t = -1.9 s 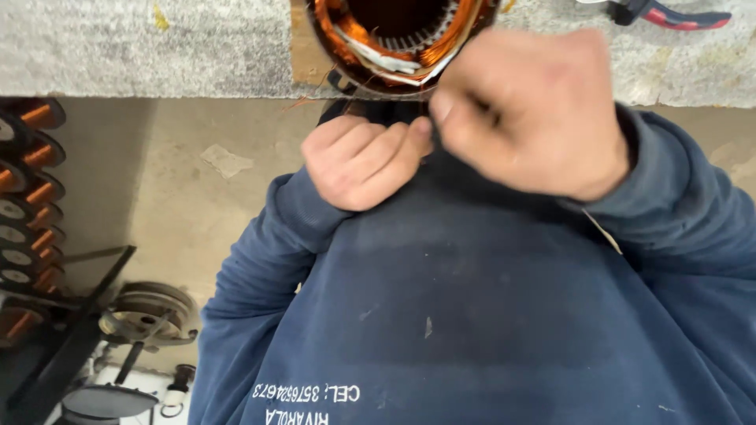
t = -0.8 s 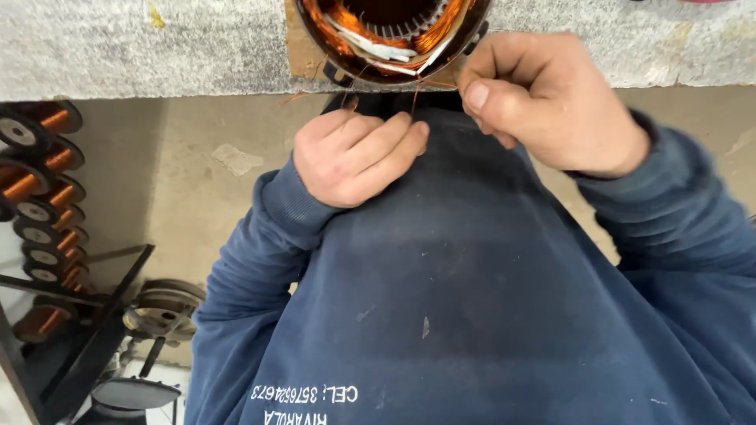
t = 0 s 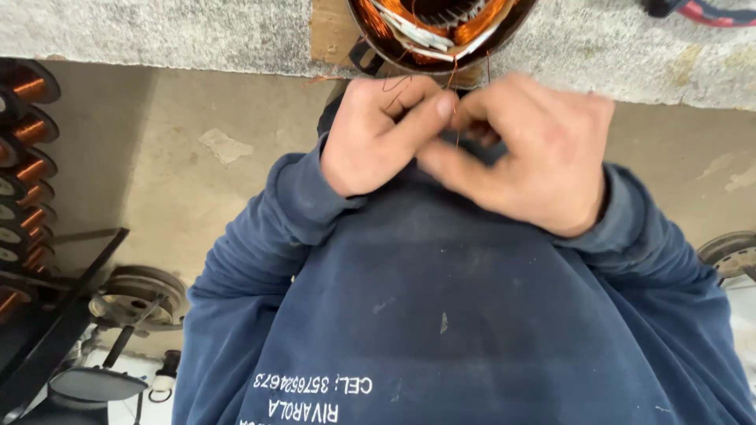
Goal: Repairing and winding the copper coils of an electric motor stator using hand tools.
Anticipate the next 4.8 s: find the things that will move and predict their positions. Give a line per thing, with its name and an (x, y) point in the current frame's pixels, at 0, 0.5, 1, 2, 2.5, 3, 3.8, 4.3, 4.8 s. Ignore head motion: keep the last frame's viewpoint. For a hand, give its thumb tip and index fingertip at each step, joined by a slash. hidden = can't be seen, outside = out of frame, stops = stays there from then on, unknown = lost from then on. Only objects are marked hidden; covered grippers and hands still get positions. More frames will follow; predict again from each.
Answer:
pair of copper wire leads: (454, 94) (458, 86) (459, 107) (459, 110) (440, 105) (448, 125) (446, 118) (443, 116) (448, 109)
left hand: (446, 112)/(443, 127) (449, 129)/(418, 138) (443, 168)/(440, 160) (447, 148)/(460, 148) (433, 144)/(429, 153) (417, 141)/(429, 162) (444, 159)/(454, 156) (437, 156)/(435, 180) (464, 151)/(476, 130)
right hand: (436, 148)/(469, 122) (508, 88)/(523, 109) (474, 170)/(512, 157) (471, 174)/(519, 169) (467, 126)/(472, 144) (463, 177)/(492, 158) (448, 177)/(474, 167) (459, 142)/(477, 139) (431, 150)/(459, 154)

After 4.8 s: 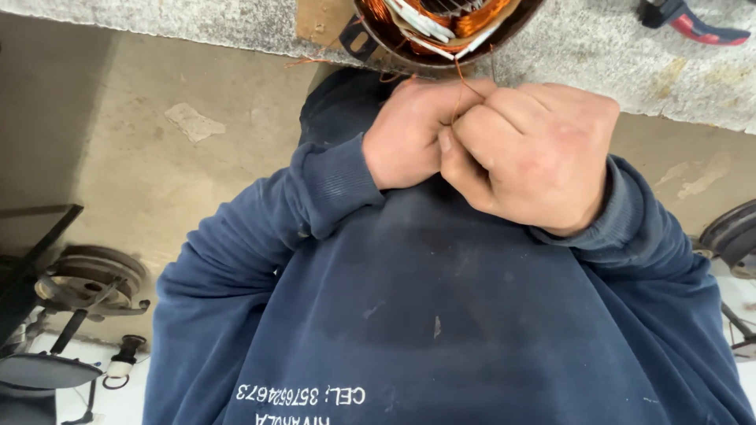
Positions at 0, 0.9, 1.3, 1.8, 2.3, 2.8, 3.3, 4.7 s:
pair of copper wire leads: (464, 83) (457, 93) (472, 97) (444, 95) (474, 100) (460, 115) (457, 109) (475, 96)
left hand: (477, 131)/(491, 107) (475, 134)/(487, 116) (462, 130)/(460, 157) (461, 131)/(472, 132) (470, 148)/(462, 163) (456, 157)/(465, 137) (454, 144)/(448, 160) (430, 146)/(423, 146)
right hand: (445, 128)/(476, 134) (447, 139)/(472, 141) (487, 126)/(500, 119) (448, 140)/(469, 137) (493, 130)/(493, 136) (475, 152)/(504, 152) (476, 139)/(484, 133) (453, 131)/(478, 120)

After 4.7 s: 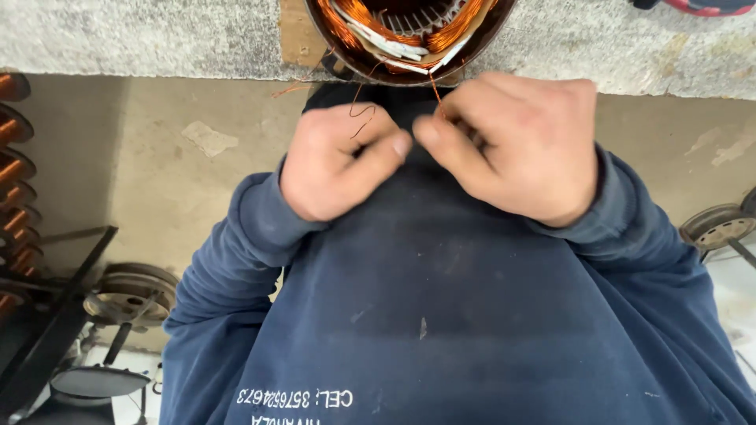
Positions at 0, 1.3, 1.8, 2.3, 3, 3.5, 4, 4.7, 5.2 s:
red and black diagonal cutters: (683, 5) (466, 96) (431, 116) (444, 112) (504, 7) outside outside outside outside
pair of copper wire leads: (436, 94) (321, 118) (302, 128) (308, 125) (353, 108) stops
single thin copper wire lead: (363, 113) hidden hidden hidden hidden hidden hidden (335, 67) (344, 30)
left hand: (407, 150)/(402, 150) (385, 140)/(389, 151) (375, 152)/(385, 152) (379, 153)/(388, 153) (103, 119)/(102, 112) unknown
right hand: (424, 131)/(448, 119) (506, 140)/(487, 114) (518, 121)/(455, 79) (519, 111)/(477, 86) (576, 27)/outside outside outside outside outside

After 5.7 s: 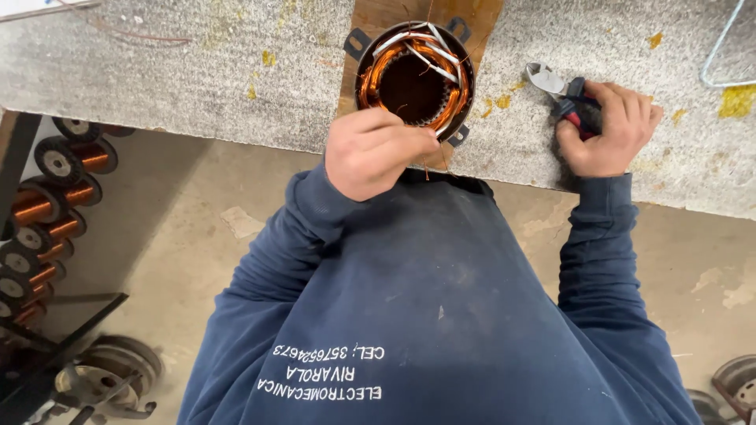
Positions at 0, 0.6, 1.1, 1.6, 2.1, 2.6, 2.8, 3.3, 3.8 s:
red and black diagonal cutters: (568, 102) (571, 93) (573, 94) (574, 84) (573, 93) (575, 93) (577, 94) (580, 77) (572, 96)
single thin copper wire lead: (441, 149) (386, 175) (397, 174) (395, 161) (394, 157) (393, 151) stops
left hand: (413, 141)/(423, 133) (373, 172)/(387, 163) (400, 157)/(369, 170) (405, 169)/(398, 160) (396, 179)/(393, 195) (392, 183)/(409, 166) (387, 182)/(408, 156) (385, 175)/(403, 159) (378, 181)/(388, 188)
right hand: (572, 124)/(588, 96) (574, 117)/(593, 85) (573, 116)/(593, 84) (575, 110)/(595, 77) (573, 117)/(595, 83) (572, 117)/(594, 82) (574, 120)/(595, 84) (583, 106)/(601, 75) (576, 123)/(597, 95)

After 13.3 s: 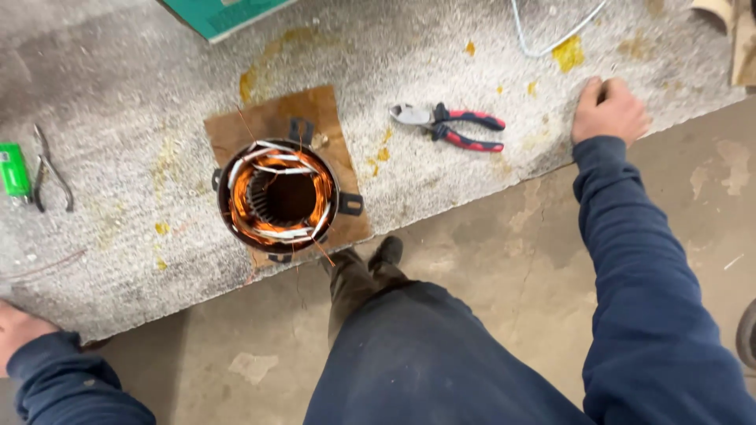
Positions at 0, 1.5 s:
left hand: (4, 304)/(7, 304) (186, 216)/(190, 205)
right hand: (597, 80)/(600, 99) outside

